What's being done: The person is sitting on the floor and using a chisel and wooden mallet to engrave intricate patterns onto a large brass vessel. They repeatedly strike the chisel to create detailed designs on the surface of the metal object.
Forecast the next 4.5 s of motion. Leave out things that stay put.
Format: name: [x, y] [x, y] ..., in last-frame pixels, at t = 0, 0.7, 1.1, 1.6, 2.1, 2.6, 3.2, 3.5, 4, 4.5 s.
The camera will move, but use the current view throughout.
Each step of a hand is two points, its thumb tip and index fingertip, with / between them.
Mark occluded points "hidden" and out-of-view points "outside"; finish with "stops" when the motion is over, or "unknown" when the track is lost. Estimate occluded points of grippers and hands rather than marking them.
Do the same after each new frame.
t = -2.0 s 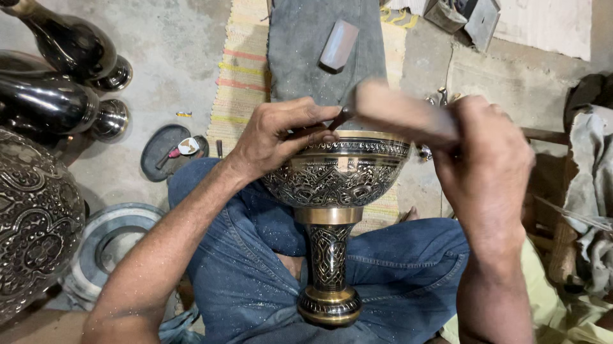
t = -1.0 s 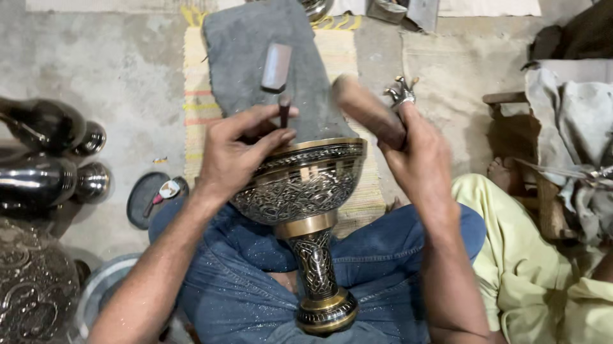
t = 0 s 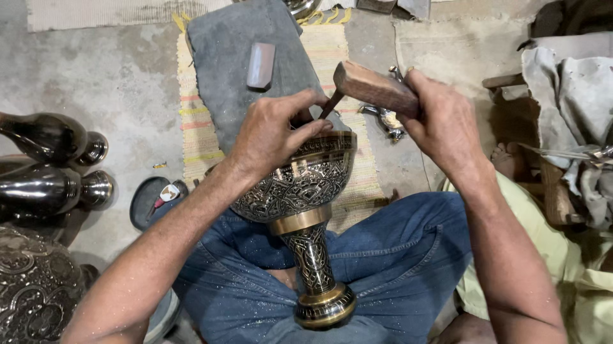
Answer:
small metal chisel: [329, 107] [329, 108] [328, 108] [325, 105] [322, 104] [319, 106] [313, 112] [315, 109] [303, 112] [298, 106]
wooden mallet stick: [391, 96] [396, 82] [392, 78] [386, 85] [391, 79] [382, 90] [380, 90] [390, 66] [376, 87] [378, 61]
left hand: [323, 126]/[325, 108] [324, 131]/[327, 106] [323, 130]/[327, 106] [320, 130]/[321, 105] [316, 129]/[319, 104] [314, 130]/[319, 110] [310, 131]/[313, 109] [308, 131]/[312, 108] [302, 128]/[303, 109] [296, 131]/[299, 108]
right hand: [405, 110]/[408, 92] [402, 104]/[411, 84] [397, 100]/[408, 83] [393, 104]/[406, 88] [397, 104]/[408, 89] [403, 103]/[411, 90] [400, 100]/[408, 84] [385, 101]/[399, 83] [393, 91]/[400, 78] [388, 98]/[400, 84]

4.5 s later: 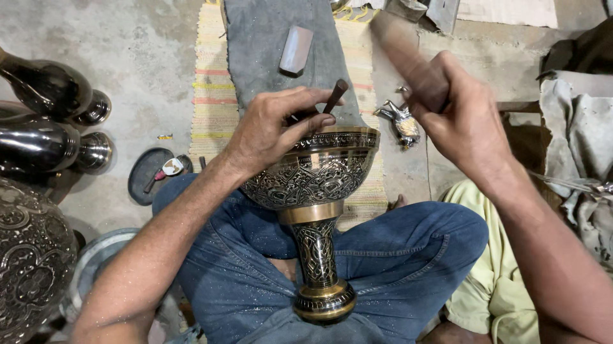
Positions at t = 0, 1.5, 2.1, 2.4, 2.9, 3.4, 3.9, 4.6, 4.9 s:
small metal chisel: [333, 99] [311, 113] [285, 118] [289, 115] [284, 112] [283, 111] [281, 113] [280, 117] [282, 127]
wooden mallet stick: [416, 69] [386, 86] [377, 61] [380, 25] [352, 66] [357, 59] [351, 48] [346, 61] [340, 87]
left hand: [327, 124]/[334, 102] [311, 126]/[311, 111] [299, 133]/[289, 115] [300, 132]/[293, 114] [295, 129]/[291, 111] [291, 132]/[290, 109] [289, 135]/[288, 110] [286, 141]/[290, 118] [287, 143]/[288, 125]
right hand: [418, 107]/[433, 94] [410, 91]/[415, 73] [392, 68]/[393, 26] [376, 70]/[394, 31] [376, 87]/[381, 52] [369, 93]/[381, 60] [366, 91]/[383, 63] [361, 90]/[374, 68] [365, 91]/[365, 68]

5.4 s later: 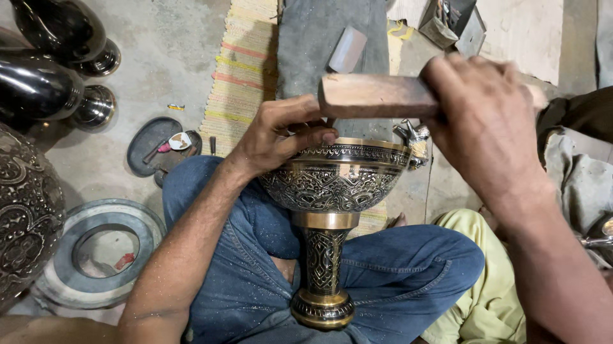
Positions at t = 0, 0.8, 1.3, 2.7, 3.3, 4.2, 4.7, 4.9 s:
small metal chisel: [329, 123] [318, 114] [411, 134] [406, 127] [402, 128] [389, 127] [395, 122] [393, 123]
wooden mallet stick: [402, 97] [404, 101] [445, 129] [482, 127] [486, 126] [443, 133] [470, 114] [471, 110]
left hand: [332, 141]/[342, 118] [323, 138]/[334, 119] [398, 153]/[405, 133] [389, 145]/[403, 122] [385, 145]/[400, 124] [380, 141]/[390, 123] stops
right hand: [433, 101]/[442, 84] [426, 117]/[439, 94] [432, 149]/[450, 134] [453, 151]/[473, 142] [451, 157]/[473, 144] [458, 154]/[475, 140] [455, 143]/[481, 136] [449, 141]/[473, 133]

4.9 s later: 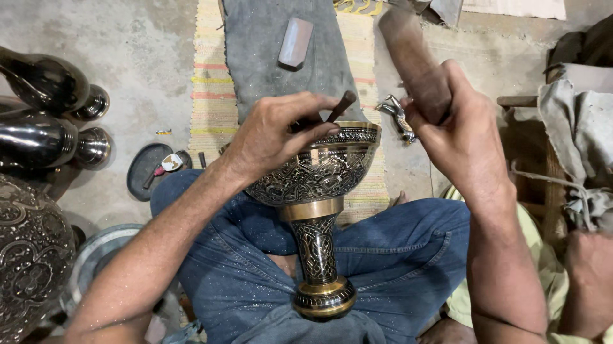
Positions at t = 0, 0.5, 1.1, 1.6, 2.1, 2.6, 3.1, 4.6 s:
small metal chisel: [339, 108] [329, 114] [327, 116] [327, 112] [317, 119] [315, 114] [314, 114] [296, 128]
wooden mallet stick: [421, 75] [396, 99] [394, 98] [402, 86] [380, 104] [383, 98] [384, 84] [362, 103]
left hand: [332, 132]/[338, 108] [328, 129]/[331, 110] [322, 135]/[324, 119] [318, 137]/[326, 113] [316, 134]/[318, 117] [309, 135]/[318, 114] [306, 137]/[314, 118] [296, 139]/[300, 120]
right hand: [408, 112]/[429, 99] [419, 113]/[431, 92] [418, 114]/[433, 94] [403, 116]/[416, 101] [402, 114]/[416, 104] [398, 111]/[409, 91] [395, 112]/[407, 90] [392, 115]/[402, 95]

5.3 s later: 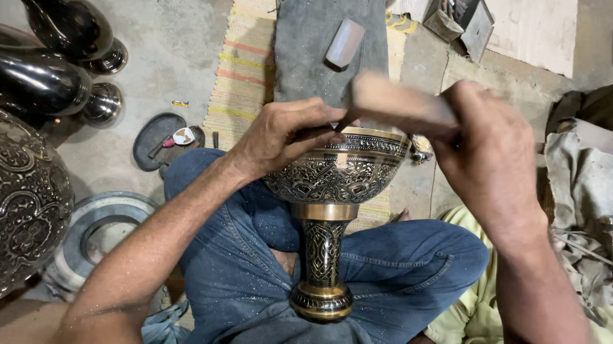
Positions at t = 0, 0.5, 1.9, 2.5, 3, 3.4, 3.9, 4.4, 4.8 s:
engraved brass vessel: [327, 195] [327, 195] [327, 195] [327, 195] [327, 195] [328, 202] [334, 206] [352, 211] [336, 200]
small metal chisel: [342, 124] [342, 120] [325, 118] [179, 76] [224, 78] [234, 78] [230, 75] [270, 131] [274, 227]
wooden mallet stick: [417, 112] [420, 100] [407, 101] [466, 112] [412, 176] stops
left hand: [334, 139]/[344, 116] [334, 140]/[344, 119] [321, 139]/[331, 122] [203, 82]/[196, 72] [236, 89]/[232, 81] [244, 87]/[242, 80] [243, 82]/[239, 75] [282, 142]/[275, 129] [287, 234]/[287, 222]
right hand: [430, 120]/[453, 111] [421, 123]/[446, 102] [404, 116]/[432, 102] [434, 136]/[463, 117] [390, 163]/[408, 142] [333, 291]/[347, 259] [315, 318]/[332, 280] [325, 324]/[337, 287] [311, 325]/[326, 290]

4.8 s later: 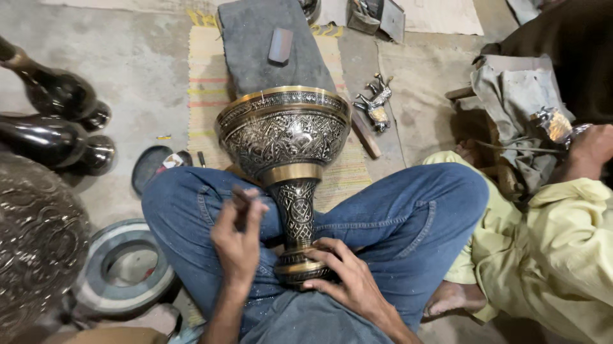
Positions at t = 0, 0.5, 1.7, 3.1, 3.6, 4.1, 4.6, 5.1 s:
engraved brass vessel: [289, 162] [276, 178] [284, 167] [276, 178] [289, 183] [281, 26] [293, 25] [277, 38]
small metal chisel: [242, 200] [250, 229] [269, 240] hidden hidden hidden hidden hidden
left hand: [255, 202]/[253, 193] [252, 233]/[254, 226] [300, 241]/[277, 222] [233, 138]/[235, 117] [238, 145]/[234, 101] outside outside outside
right hand: [307, 287]/[311, 250] [292, 230]/[296, 191] [315, 96]/[327, 115] [352, 292]/[339, 266] [341, 293]/[344, 245] [299, 147]/[288, 146] [288, 136]/[291, 158] [301, 141]/[303, 149]

